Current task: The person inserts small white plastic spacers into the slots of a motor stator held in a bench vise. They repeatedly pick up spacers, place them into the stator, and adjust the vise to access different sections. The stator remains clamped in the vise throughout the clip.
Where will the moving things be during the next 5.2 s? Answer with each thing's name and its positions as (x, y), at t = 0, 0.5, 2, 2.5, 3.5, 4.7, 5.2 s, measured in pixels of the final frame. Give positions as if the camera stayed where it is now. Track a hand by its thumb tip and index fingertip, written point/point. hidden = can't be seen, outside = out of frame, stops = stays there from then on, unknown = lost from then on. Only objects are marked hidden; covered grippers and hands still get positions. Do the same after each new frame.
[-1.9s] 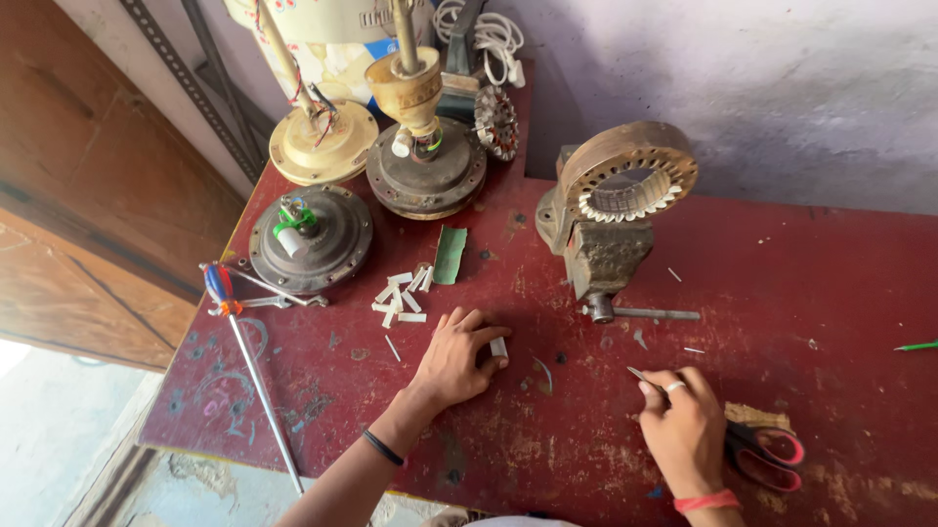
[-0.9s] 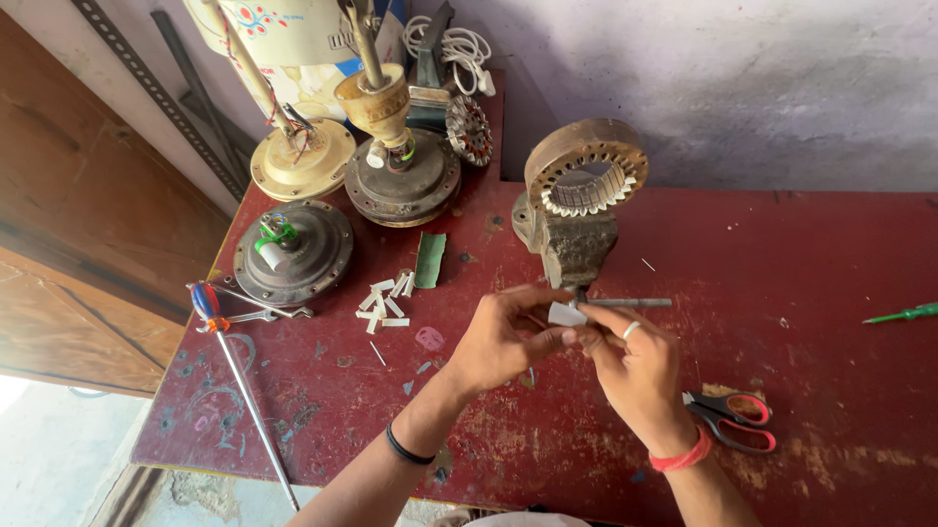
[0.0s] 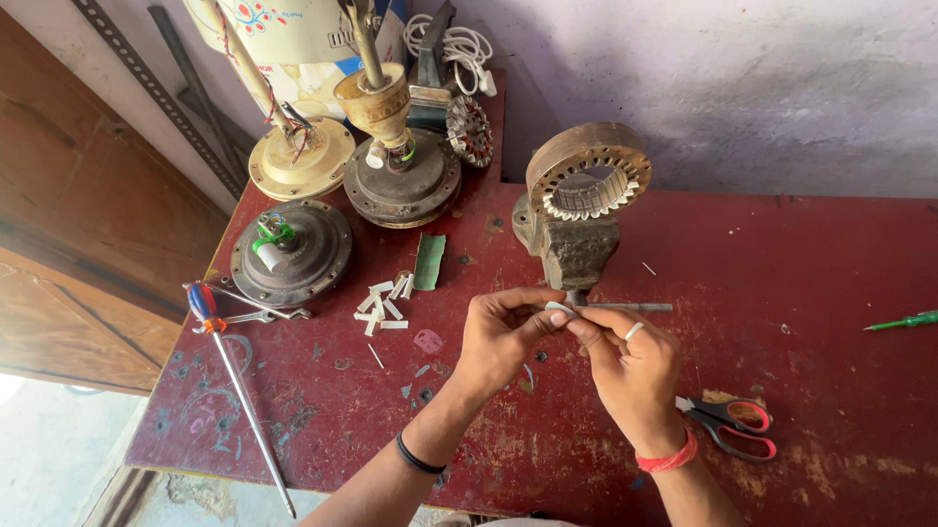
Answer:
small white plastic spacer: (561, 309) (566, 308) (566, 309) (578, 292) (638, 193) stops
left hand: (560, 316)/(564, 298) (552, 314)/(557, 284) (558, 310)/(563, 308) (548, 299)/(552, 279) (515, 302)/(510, 304) stops
right hand: (576, 322)/(577, 308) (570, 322)/(578, 300) (570, 316)/(574, 309) (577, 298)/(580, 279) (639, 200)/(643, 194) (633, 204)/(635, 192) (634, 195)/(638, 186)

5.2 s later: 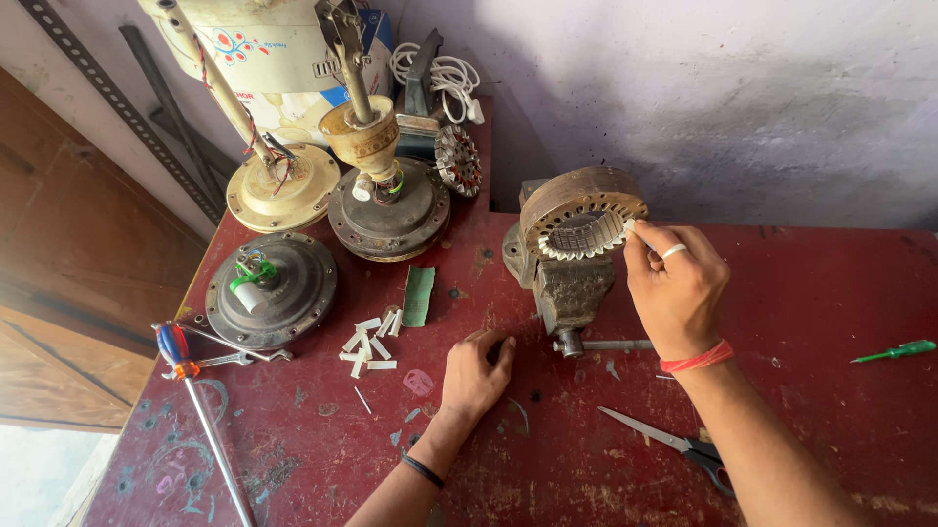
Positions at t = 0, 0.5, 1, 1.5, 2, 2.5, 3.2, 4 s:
small white plastic spacer: (630, 225) (601, 277) (583, 335) (587, 340) (581, 322) (632, 229) stops
left hand: (511, 340)/(506, 338) (519, 339)/(517, 344) (570, 316)/(582, 320) (574, 333)/(587, 332) (566, 319)/(575, 318) (488, 322)/(484, 323) stops
right hand: (631, 231)/(635, 223) (604, 285)/(602, 276) (576, 340)/(576, 319) (596, 342)/(590, 325) (592, 331)/(590, 316) (641, 236)/(638, 234) (642, 228)/(641, 233) (638, 223)/(640, 227)

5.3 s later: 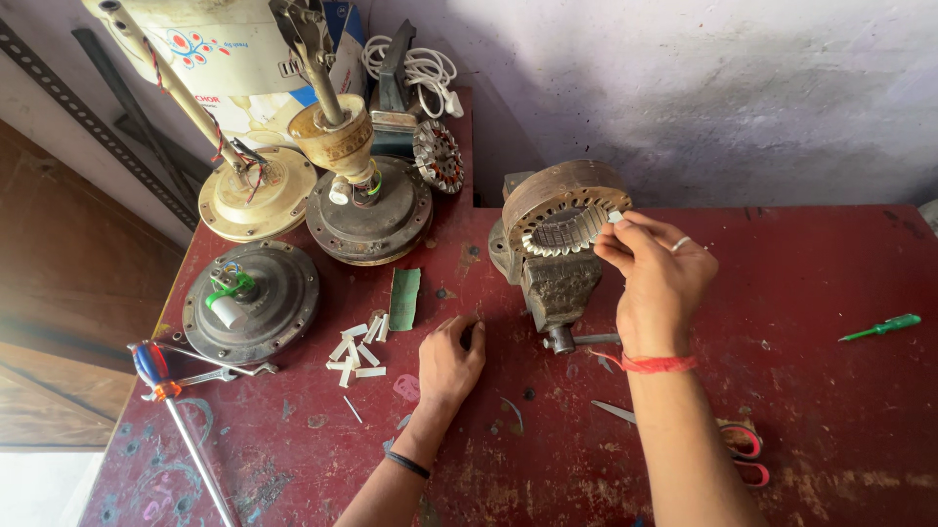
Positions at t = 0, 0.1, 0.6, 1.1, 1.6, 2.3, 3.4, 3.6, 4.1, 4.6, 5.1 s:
steel vise handle rod: (598, 340) (598, 340) (598, 340) (598, 340) (598, 340) (598, 340) (616, 333) (600, 345) (611, 331) (608, 333) (550, 338)
left hand: (479, 324)/(475, 323) (478, 325)/(476, 322) (479, 323)/(476, 323) (480, 324)/(476, 323) (480, 325)/(476, 324) (482, 328)/(478, 327) (584, 303)/(505, 233) (585, 289)/(516, 226) (583, 275)/(503, 216) (569, 253)/(525, 217) (564, 254)/(525, 203)
right hand: (623, 223)/(621, 217) (618, 216)/(618, 214) (621, 226)/(620, 216) (621, 224)/(644, 200) (609, 216)/(622, 178) (609, 217)/(606, 160) (662, 297)/(654, 315) (647, 293)/(653, 313) (699, 295)/(652, 291) (738, 300)/(653, 263) (659, 215)/(621, 253)

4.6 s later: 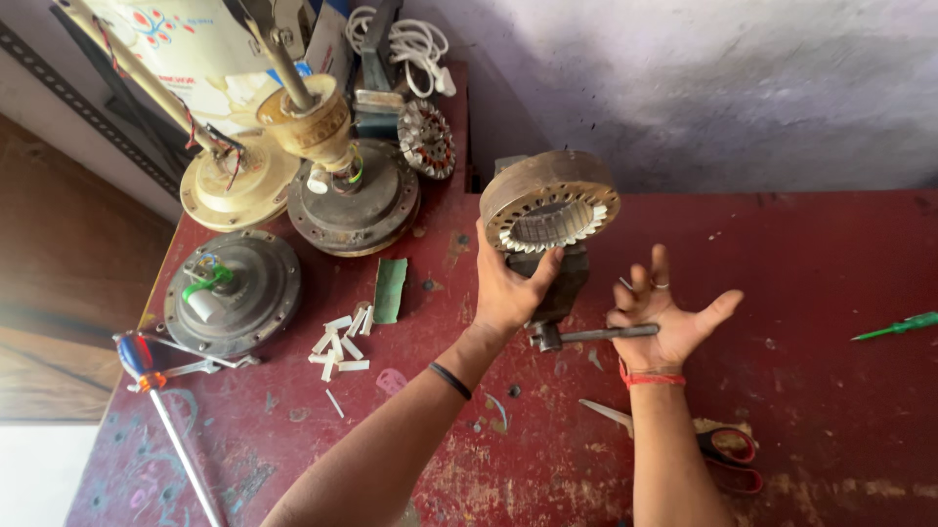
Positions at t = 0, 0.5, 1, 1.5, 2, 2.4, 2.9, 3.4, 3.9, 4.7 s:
slotted metal motor stator ring: (550, 202) (551, 216) (571, 198) (580, 207) (576, 209) (580, 207) (589, 165) (568, 205) (566, 192) (578, 216)
steel vise handle rod: (607, 334) (540, 342) (535, 330) (535, 330) (540, 326) (533, 334) stops
left hand: (561, 252)/(516, 213) (557, 253)/(514, 199) (559, 253)/(504, 202) (537, 262)/(502, 224) (527, 282)/(523, 324) (496, 281)/(513, 289) (472, 172)/(509, 131) (548, 170)/(546, 154) (556, 154)/(546, 137) (573, 196)/(563, 162)
right hand: (747, 303)/(656, 261) (658, 216)/(616, 256) (684, 234)/(692, 234) (592, 204)/(618, 176) (586, 208)/(611, 186) (576, 201)/(564, 166) (606, 162)/(617, 144) (568, 207)/(576, 194) (569, 196)/(573, 190) (582, 209)/(587, 193)

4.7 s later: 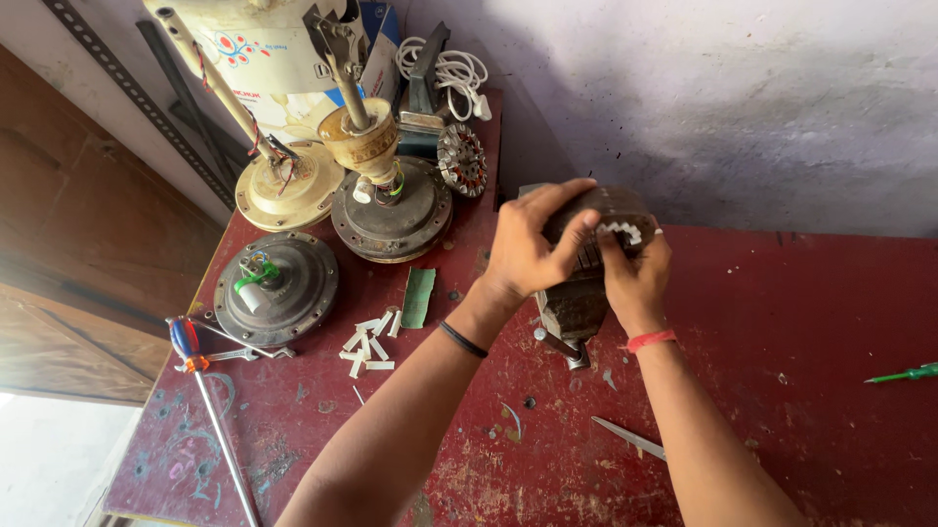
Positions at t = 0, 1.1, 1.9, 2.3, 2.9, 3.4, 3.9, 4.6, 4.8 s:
slotted metal motor stator ring: (598, 234) (585, 233) stops
steel vise handle rod: (557, 344) (557, 344) (557, 344) (557, 344) (557, 344) (557, 344) (501, 322) (509, 315) (519, 313)
left hand: (595, 215)/(586, 184) (558, 251)/(545, 229) (540, 229)/(543, 215) (528, 212)/(549, 208) (545, 202)/(551, 214) (553, 203)/(560, 211) (559, 206)/(561, 217) (553, 202)/(556, 215) (552, 201)/(555, 215)
right hand: (603, 228)/(608, 214) (599, 224)/(618, 212) (587, 249)/(598, 225) (585, 249)/(603, 210) (576, 241)/(599, 211) (579, 325)/(600, 303) (477, 369)/(478, 342) (471, 327)/(479, 315) (480, 326)/(482, 315)

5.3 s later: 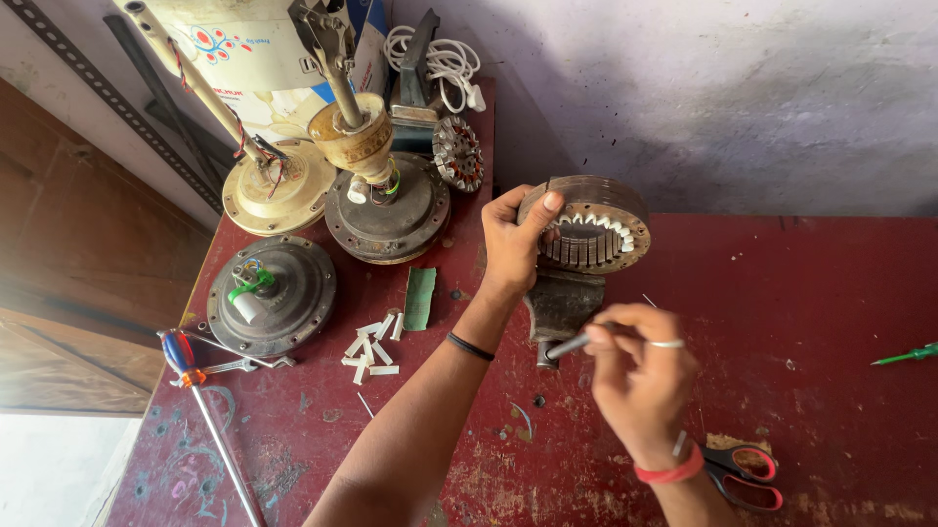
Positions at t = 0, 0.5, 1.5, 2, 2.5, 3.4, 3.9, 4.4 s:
steel vise handle rod: (575, 344) (617, 367) (606, 368) (612, 363) (616, 360) (614, 359) (614, 358) (582, 351)
left hand: (554, 197)/(559, 209) (555, 199)/(560, 212) (554, 201)/(561, 206) (518, 195)/(545, 187) (519, 323)/(524, 300) (567, 351)/(556, 330) (565, 353)/(559, 331) (562, 367)/(542, 318)
right hand: (602, 319)/(612, 313) (673, 370)/(677, 371) (648, 380)/(660, 382) (656, 371)/(661, 371) (587, 368)/(658, 346) (654, 368)/(658, 357) (650, 367)/(647, 362) (600, 362)/(591, 347)

